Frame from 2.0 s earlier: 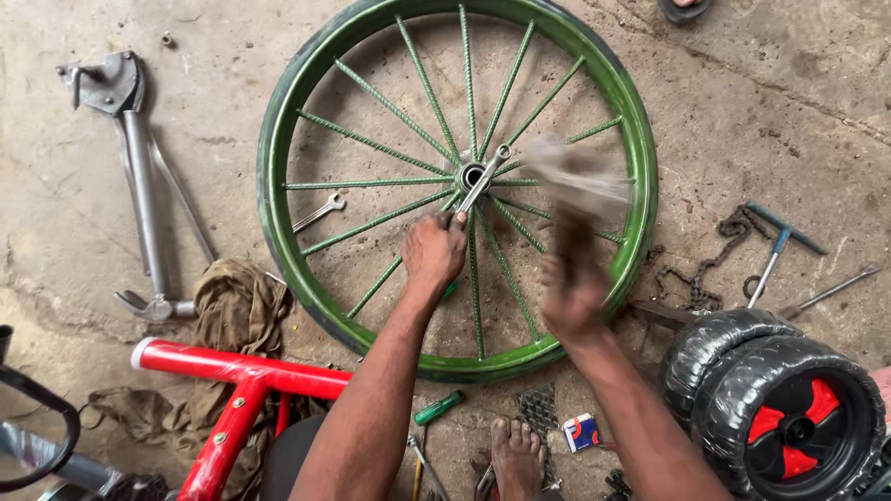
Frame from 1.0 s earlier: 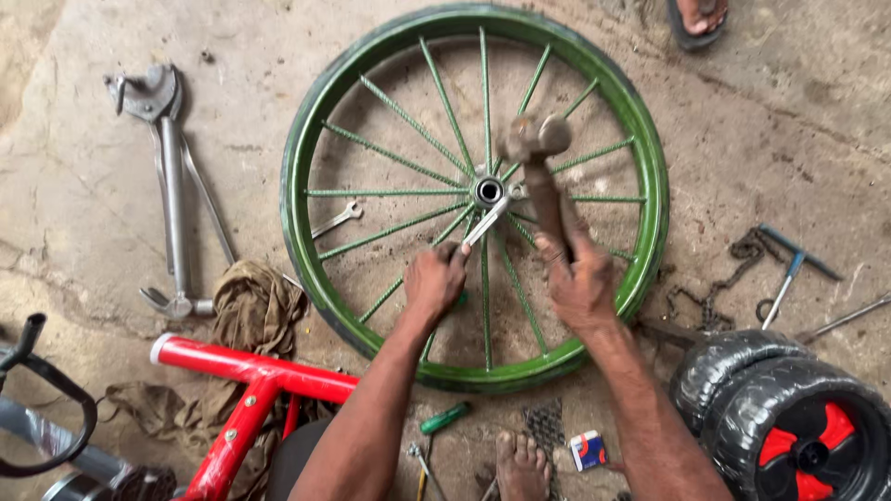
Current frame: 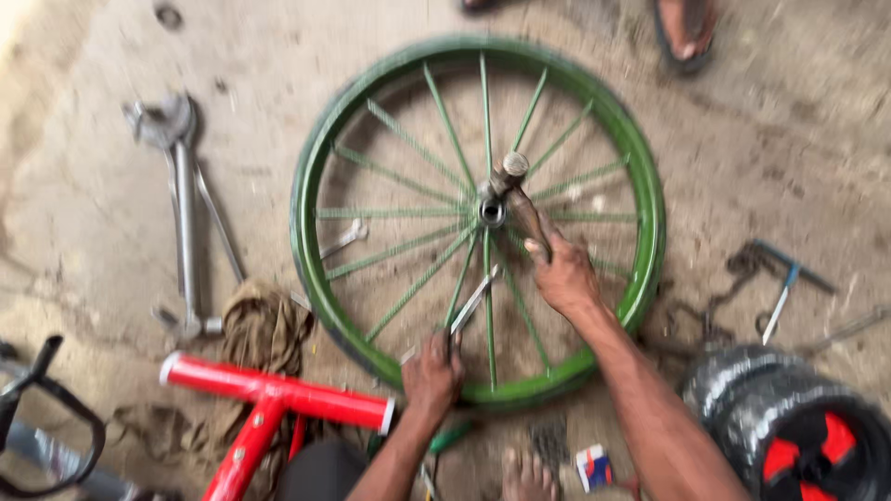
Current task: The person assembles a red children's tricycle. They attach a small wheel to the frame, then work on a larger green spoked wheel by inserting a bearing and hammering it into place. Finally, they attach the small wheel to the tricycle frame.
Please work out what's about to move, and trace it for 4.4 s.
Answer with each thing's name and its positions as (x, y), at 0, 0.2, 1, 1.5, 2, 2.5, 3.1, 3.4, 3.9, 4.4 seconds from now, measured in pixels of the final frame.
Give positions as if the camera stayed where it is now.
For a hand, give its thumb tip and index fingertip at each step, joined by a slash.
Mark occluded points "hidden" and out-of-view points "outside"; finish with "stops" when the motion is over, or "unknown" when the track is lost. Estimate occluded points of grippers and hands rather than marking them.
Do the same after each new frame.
wooden-handled hammer: (523, 209) (528, 200) (506, 216) (525, 232) (544, 210) (530, 208) (515, 187) (513, 222) (594, 443) outside
long silver combination wrench: (473, 299) (463, 279) (454, 176) (463, 158) (467, 176) (463, 163) (450, 164) (443, 172) (547, 410) (559, 433)
large green spoked wheel: (490, 212) (490, 212) (490, 212) (490, 212) (490, 212) (490, 212) (490, 212) (490, 212) (490, 212) (523, 231)
left hand: (457, 328)/(450, 318) (449, 317)/(444, 312) (445, 212)/(448, 208) (452, 212)/(450, 212) (452, 208)/(450, 205) (452, 211)/(449, 204) (445, 205)/(449, 206) (440, 211)/(443, 208) (504, 434)/(501, 421) (488, 400)/(495, 380)
right hand: (531, 236)/(547, 211) (533, 235)/(544, 216) (521, 263)/(528, 227) (523, 263)/(538, 219) (542, 250)/(554, 215) (539, 245)/(546, 208) (521, 227)/(532, 191) (521, 255)/(535, 216) (583, 468)/(596, 442) (553, 416)/(565, 394)

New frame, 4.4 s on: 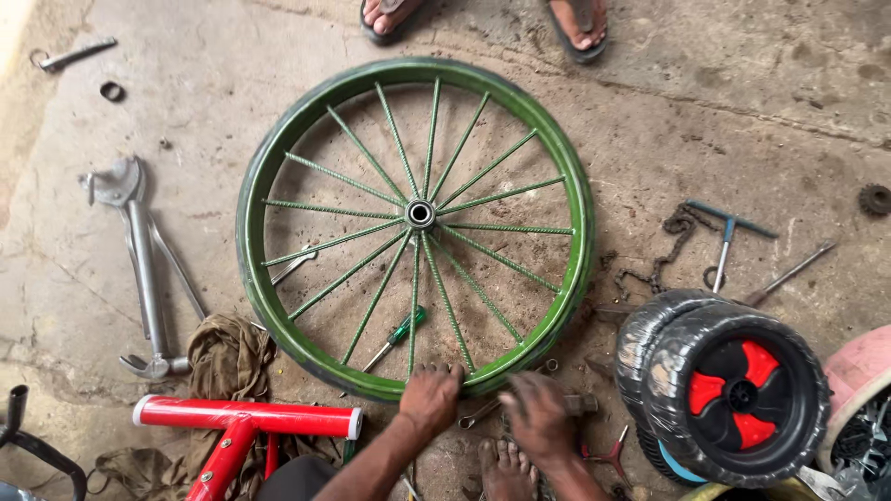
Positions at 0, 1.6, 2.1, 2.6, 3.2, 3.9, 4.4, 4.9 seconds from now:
large green spoked wheel: (419, 214) (750, 121) (809, 125) (835, 227) hidden hidden hidden hidden
left hand: (446, 396)/(452, 377) outside (806, 47)/(796, 44) (463, 380)/(440, 351) (445, 386)/(425, 343) outside outside outside
right hand: (505, 399)/(516, 378) (869, 77)/outside unknown

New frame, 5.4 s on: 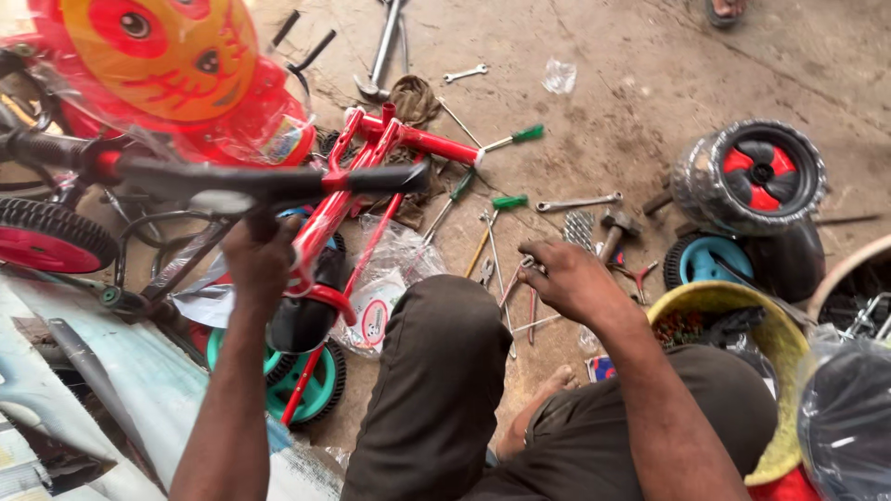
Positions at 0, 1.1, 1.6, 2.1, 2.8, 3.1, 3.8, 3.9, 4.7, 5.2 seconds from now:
red tricycle fork with handlebar: (317, 237) (566, 132) (588, 96) (584, 78) (582, 127) (615, 95) (603, 148) (609, 148) (630, 59) (654, 62)
plastic-wrapped black wheel with pedals: hidden hidden outside outside outside outside outside outside outside (693, 335)
left hand: (299, 220)/(285, 234) (613, 19)/(595, 41) (513, 127)/(528, 142) (504, 115)/(518, 150) (514, 131)/(523, 144) (514, 118)/(515, 133) (555, 155)/(566, 168) (559, 151)/(571, 165) (576, 144)/(583, 163) (589, 158)/(593, 159)
right hand: (520, 274)/(522, 249) (613, 208)/(583, 209) (642, 179)/(620, 201) (603, 183)/(647, 164) (644, 344)/(660, 321) outside outside outside outside (736, 247)/(690, 247)

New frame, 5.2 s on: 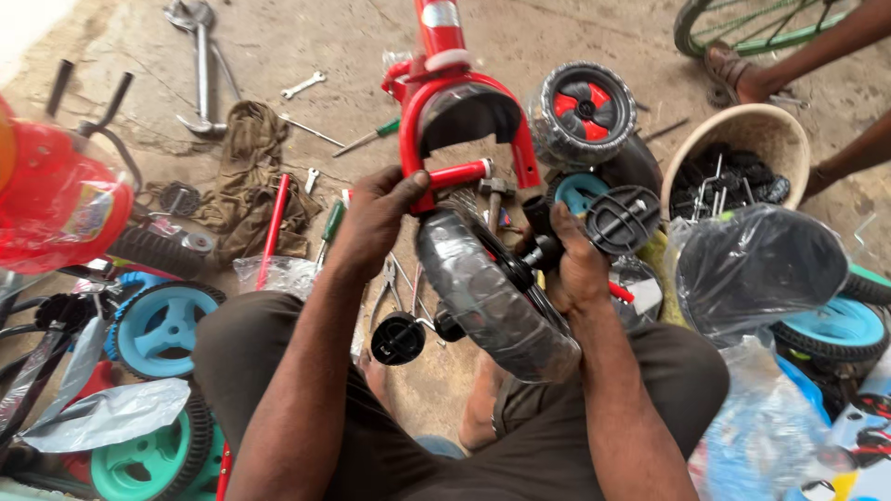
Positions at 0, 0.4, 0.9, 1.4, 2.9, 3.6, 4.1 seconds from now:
red tricycle fork with handlebar: (452, 84) (449, 92) (459, 126) (472, 161) (469, 148) (451, 138) (453, 138)
plastic-wrapped black wheel with pedals: (494, 295) (511, 283) (525, 311) (520, 382) (479, 369) (505, 347) (508, 354)
left hand: (422, 176)/(431, 175) (423, 181)/(428, 186) (426, 224)/(435, 219) (433, 258)/(444, 258) (437, 328)/(450, 331) (422, 302)/(431, 311) (419, 310)/(445, 330)
right hand: (562, 210)/(535, 221) (562, 216)/(532, 221) (575, 242)/(551, 245) (564, 305)/(563, 252) (580, 286)/(559, 241) (557, 265)/(535, 234) (555, 269)/(536, 244)

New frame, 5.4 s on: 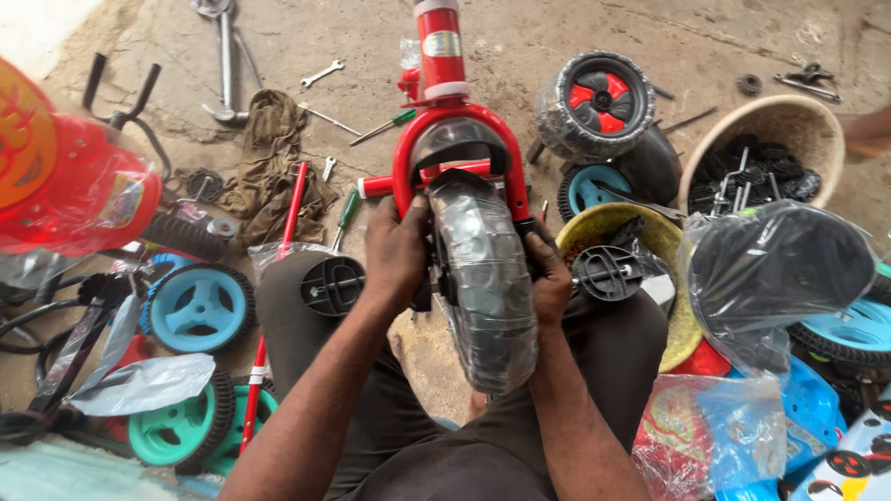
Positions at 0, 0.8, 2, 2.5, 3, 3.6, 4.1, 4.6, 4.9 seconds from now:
red tricycle fork with handlebar: (450, 111) (446, 108) (451, 139) (449, 143) (450, 136) (442, 146) (445, 156) stops
plastic-wrapped black wheel with pedals: (482, 283) (480, 281) (478, 301) (476, 305) (475, 299) (477, 304) (476, 311) stops
left hand: (421, 195)/(428, 206) (409, 208)/(421, 225) (402, 228)/(411, 245) (398, 281)/(388, 256) (412, 340)/(395, 276) (418, 292)/(397, 301) (423, 279)/(374, 244) (432, 268)/(396, 247) (400, 249)/(405, 258)
right hand: (537, 237)/(522, 215) (539, 236)/(527, 215) (506, 216)/(495, 209) (504, 224)/(497, 219) (505, 220)/(496, 217) (499, 231)/(488, 207) (504, 233)/(489, 216) stops

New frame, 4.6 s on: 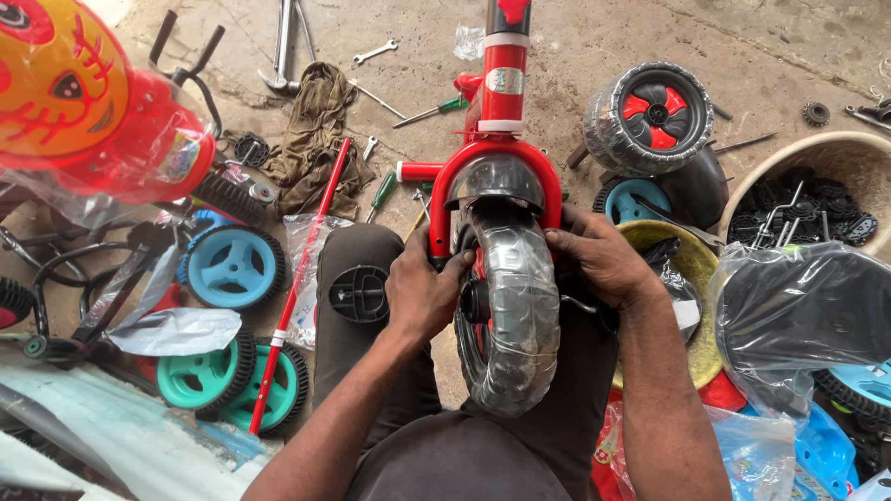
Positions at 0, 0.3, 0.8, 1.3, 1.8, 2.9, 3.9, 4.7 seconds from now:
red tricycle fork with handlebar: (498, 146) (501, 144) (503, 149) (503, 149) (502, 144) (503, 142) (508, 149) (523, 105)
plastic-wrapped black wheel with pedals: (508, 309) (509, 307) (506, 312) (500, 314) (496, 311) (494, 304) (486, 314) (509, 268)
left hand: (469, 254)/(436, 228) (441, 231)/(443, 240) (443, 226)/(442, 239) (447, 224)/(439, 246) (452, 223)/(441, 243) (454, 233)/(439, 248) (452, 229)/(444, 223) (477, 183)/(458, 134)
right hand: (547, 233)/(533, 214) (545, 232)/(531, 216) (547, 232)/(532, 222) (544, 269)/(561, 218) (540, 288)/(568, 228) (550, 213)/(543, 200) (550, 323)/(573, 282) (575, 254)/(579, 247)

